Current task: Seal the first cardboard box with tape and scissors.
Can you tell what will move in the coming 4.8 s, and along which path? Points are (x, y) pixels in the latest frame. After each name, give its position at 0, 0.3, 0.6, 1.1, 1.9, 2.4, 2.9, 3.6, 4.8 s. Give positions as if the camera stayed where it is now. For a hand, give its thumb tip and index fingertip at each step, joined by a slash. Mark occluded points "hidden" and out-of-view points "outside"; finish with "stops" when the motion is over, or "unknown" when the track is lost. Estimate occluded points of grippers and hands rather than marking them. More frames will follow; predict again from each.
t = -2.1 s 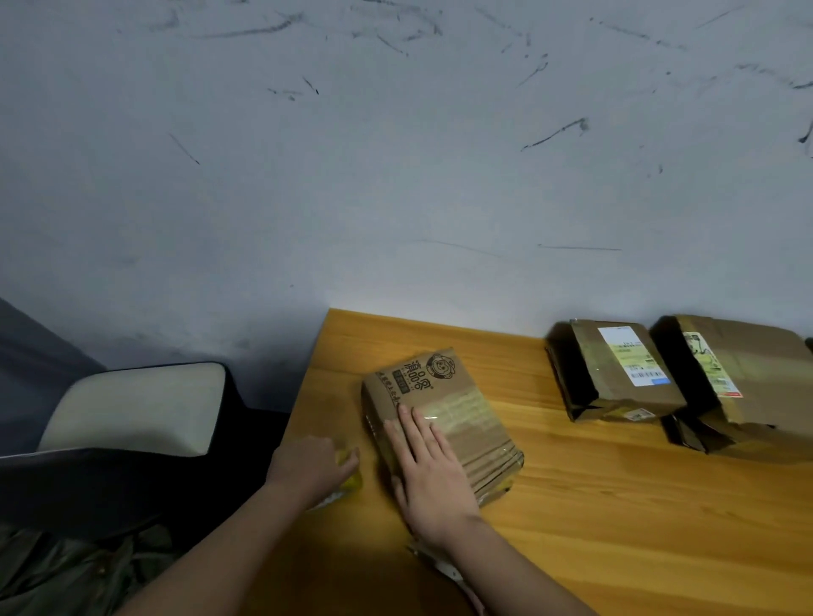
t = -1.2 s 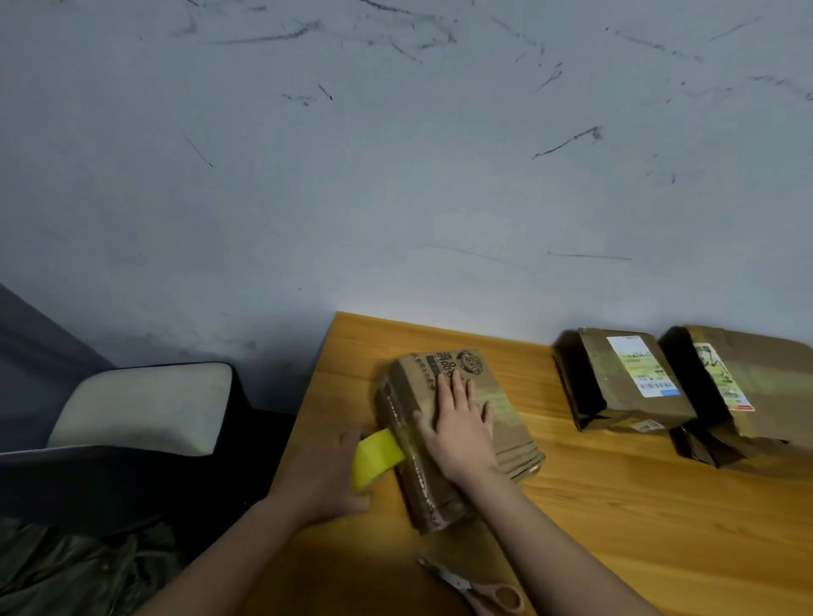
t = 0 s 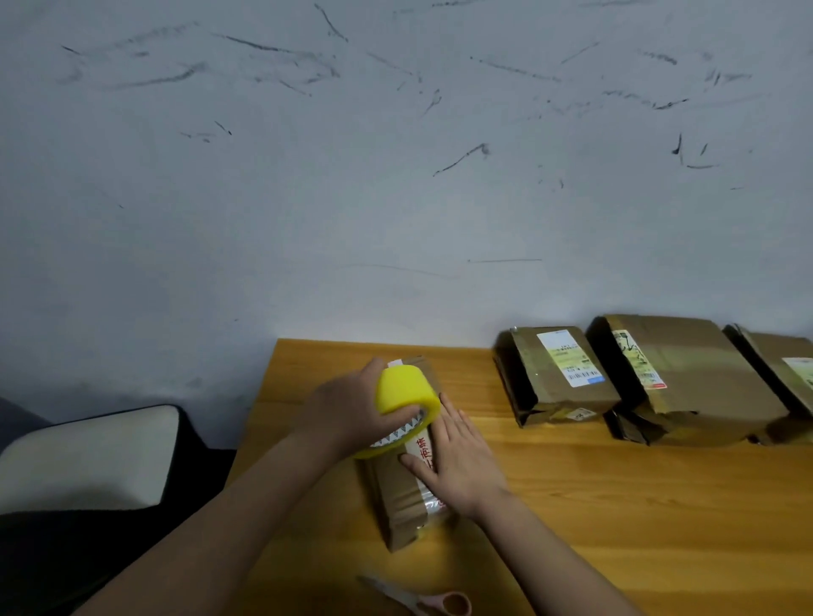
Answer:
cardboard box with black printed text: (419, 457) (415, 454) (408, 451) (408, 444) (417, 441) (390, 456) (408, 465) (412, 463) (402, 456)
yellow tape roll: (396, 411) (363, 425) (317, 457) (328, 465) (334, 465) (344, 424) (431, 409) (387, 425) (309, 451)
left hand: (425, 405)/(392, 367) (396, 411)/(377, 364) (354, 448)/(337, 408) (364, 458)/(344, 425) (356, 467)/(335, 419) (372, 415)/(365, 364) (433, 403)/(436, 350) (413, 418)/(429, 377) (341, 463)/(332, 402)
right hand: (401, 450)/(423, 392) (395, 459)/(424, 391) (401, 455)/(428, 391) (356, 476)/(375, 432) (364, 425)/(407, 372) (381, 411)/(411, 375) (453, 450)/(445, 408) (423, 465)/(450, 403) (324, 500)/(365, 418)

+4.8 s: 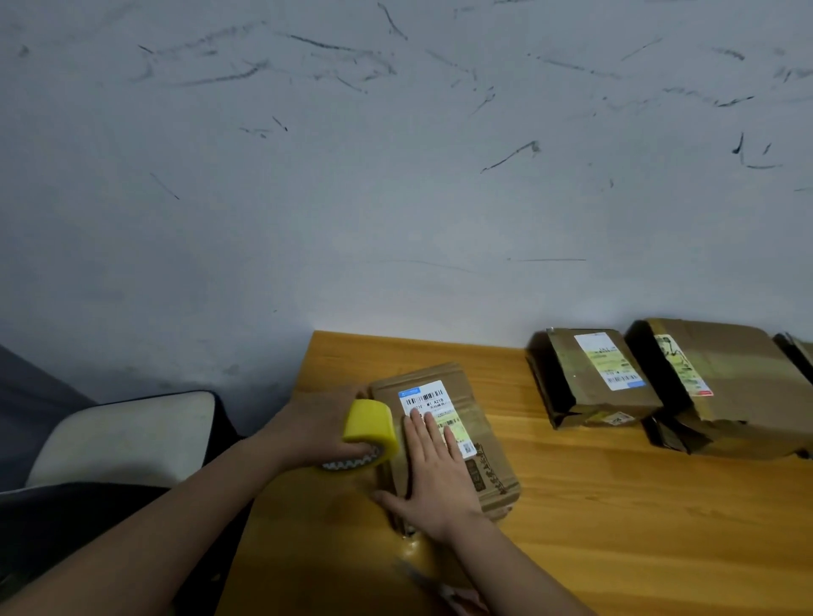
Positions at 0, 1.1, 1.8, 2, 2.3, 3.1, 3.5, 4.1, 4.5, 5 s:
cardboard box with black printed text: (445, 448) (442, 448) (449, 468) (475, 469) (478, 466) (463, 443) (460, 433) stops
yellow tape roll: (357, 438) (352, 468) (417, 425) (472, 405) (484, 400) (391, 465) (424, 501) (424, 509) (410, 549) (418, 521)
left hand: (389, 451)/(378, 392) (378, 463)/(368, 434) (451, 412)/(442, 366) (485, 397)/(487, 340) (507, 392)/(515, 358) (416, 463)/(423, 419) (455, 479)/(433, 442) (450, 457)/(442, 493) (442, 480)/(433, 517) (436, 479)/(415, 475)
right hand: (370, 487)/(406, 410) (378, 442)/(414, 414) (457, 406)/(451, 390) (491, 400)/(474, 403) (498, 403)/(485, 414) (437, 391)/(477, 363) (440, 412)/(454, 396) (450, 445)/(461, 387) (453, 442)/(461, 385) (466, 443)/(466, 406)

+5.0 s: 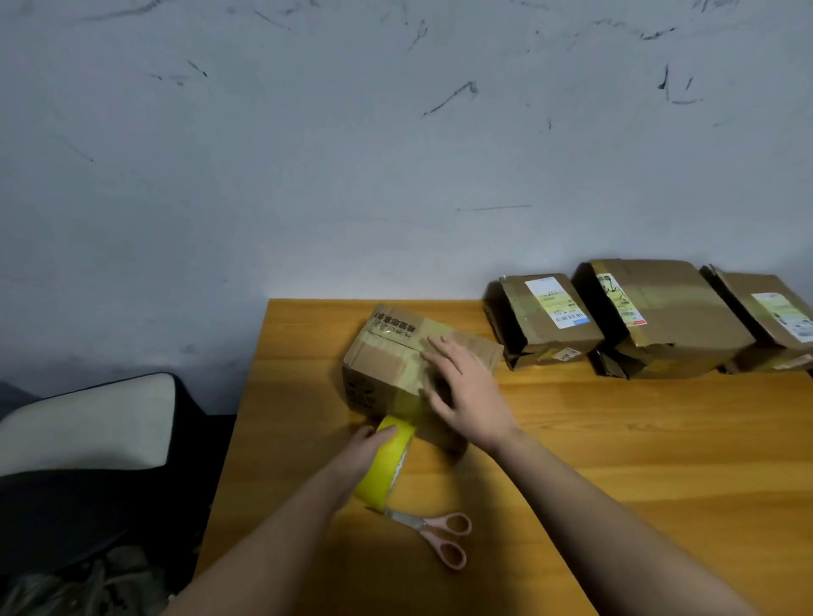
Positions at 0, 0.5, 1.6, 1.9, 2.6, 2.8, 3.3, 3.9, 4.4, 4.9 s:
yellow tape roll: (385, 464) (390, 463) (386, 464) (388, 464) (388, 464) (377, 472) (346, 485) (339, 515) (345, 527) (345, 527)
pink-handled scissors: (427, 528) (423, 524) (475, 458) (455, 447) (456, 445) (452, 445) (455, 454) (438, 506) stops
left hand: (399, 423)/(380, 424) (395, 424)/(381, 417) (393, 433)/(384, 424) (394, 432)/(384, 425) (395, 432)/(385, 448) (389, 441)/(386, 455) (367, 482)/(352, 457) (362, 545)/(352, 502) (391, 441)/(378, 416) (404, 400)/(400, 346)
right hand: (423, 386)/(422, 352) (433, 522)/(447, 492) (467, 472)/(486, 454) (447, 461)/(457, 450) (456, 464)/(473, 461) (458, 463)/(472, 459) (452, 492)/(468, 471) (456, 520)/(470, 492) (424, 419)/(427, 394) (409, 396)/(421, 356)

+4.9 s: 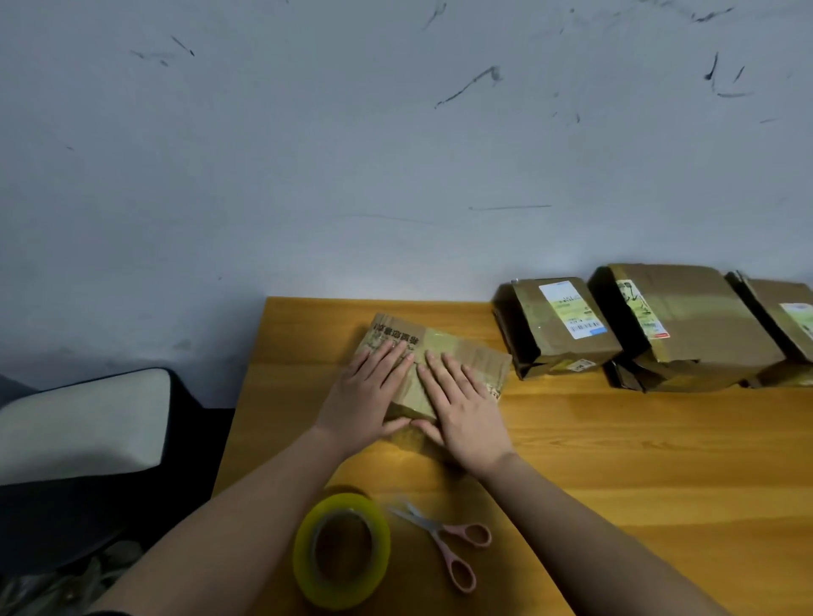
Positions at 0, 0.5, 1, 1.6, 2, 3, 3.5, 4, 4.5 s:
cardboard box with black printed text: (429, 385) (426, 395) (427, 411) (421, 428) (418, 426) stops
left hand: (409, 419)/(405, 358) (398, 436)/(404, 367) (403, 460)/(394, 384) (415, 375)/(404, 350) (411, 380)/(396, 341) (398, 389)/(371, 348) (383, 390)/(340, 364) (373, 387)/(340, 363) (372, 389)/(340, 368)
right hand: (414, 415)/(428, 369) (413, 425)/(424, 376) (409, 459)/(415, 370) (422, 368)/(422, 342) (408, 356)/(423, 358) (431, 367)/(462, 334) (439, 367)/(476, 345) (367, 436)/(380, 391) (370, 419)/(377, 392)

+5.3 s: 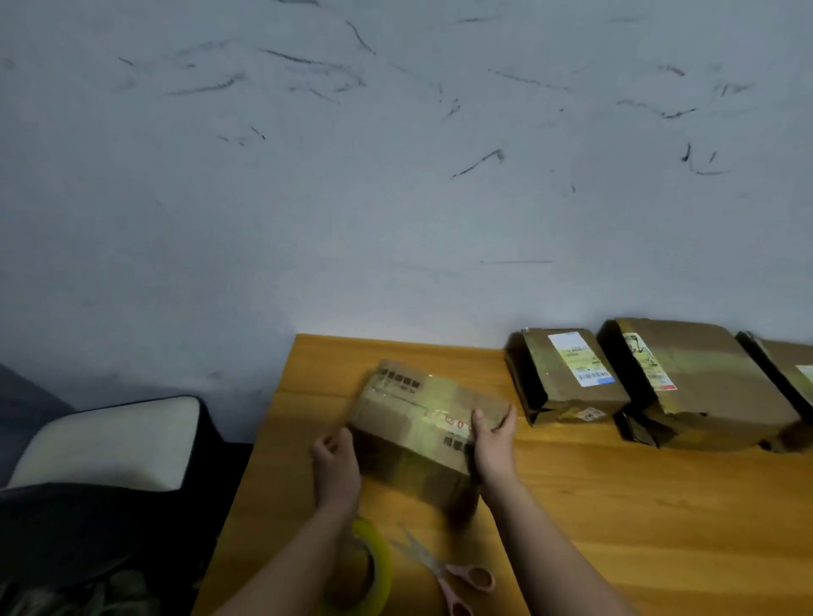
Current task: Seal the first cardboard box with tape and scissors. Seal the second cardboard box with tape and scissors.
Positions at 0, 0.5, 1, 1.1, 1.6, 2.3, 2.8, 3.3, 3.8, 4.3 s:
cardboard box with black printed text: (426, 436) (396, 422) (319, 358) (310, 355) (309, 349) (300, 348) stops
small cardboard box with white and blue label: (567, 375) (567, 375) (567, 375) (567, 375) (567, 375) (567, 375) (563, 369) (558, 373) (542, 370) (457, 393)
left hand: (344, 429)/(331, 434) (399, 433)/(354, 422) (295, 355)/(289, 352) (284, 349)/(281, 346) (279, 345)/(265, 341) (476, 370)/(454, 355) (578, 383)/(537, 392) (579, 380)/(572, 395) (590, 376)/(535, 405) (490, 422)/(404, 410)
right hand: (473, 407)/(509, 400) (433, 413)/(445, 413) (320, 354)/(346, 365) (310, 355)/(337, 363) (308, 356)/(337, 354) (505, 365)/(522, 358) (594, 376)/(621, 360) (596, 378)/(601, 384) (593, 385)/(588, 393) (501, 402)/(521, 377)

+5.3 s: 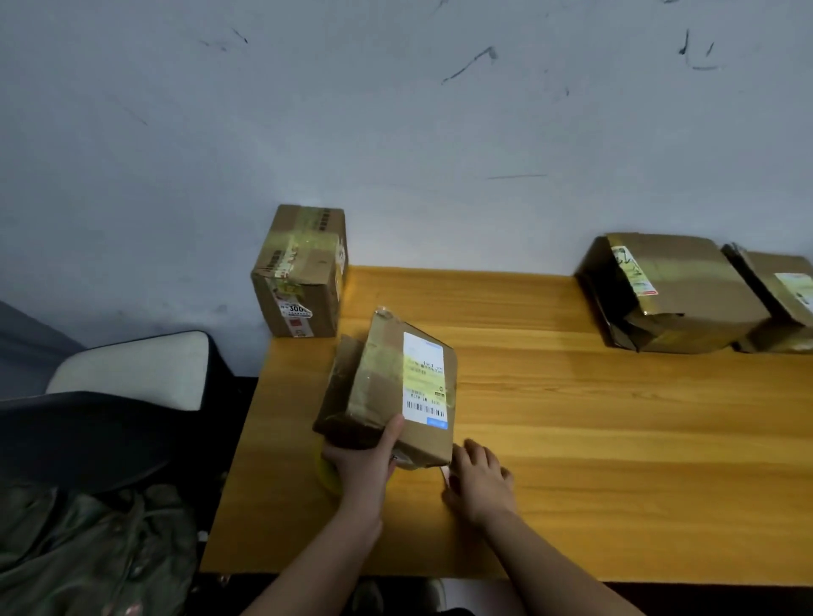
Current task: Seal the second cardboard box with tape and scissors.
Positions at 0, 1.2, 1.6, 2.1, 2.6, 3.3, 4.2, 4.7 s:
yellow tape roll: (333, 470) (333, 470) (333, 470) (333, 470) (333, 470) (357, 456) (363, 415) (401, 372)
pink-handled scissors: (448, 478) (556, 521) stops
small cardboard box with white and blue label: (389, 391) (462, 421) (461, 426) (460, 413) (454, 406) (447, 397) (457, 432) (457, 432)
left hand: (402, 423)/(337, 420) (472, 488)/(410, 430) (461, 446)/(459, 427) (441, 419)/(442, 411) (439, 402)/(443, 386) (369, 504)/(362, 461) (385, 434)/(364, 399) (424, 406)/(415, 374)
right hand: (442, 482)/(451, 438) (479, 397)/(489, 379) (480, 451)/(472, 428) (458, 428)/(463, 438) (446, 408)/(449, 406) (453, 406)/(449, 386) (379, 406)/(385, 355) (435, 367)/(438, 355)

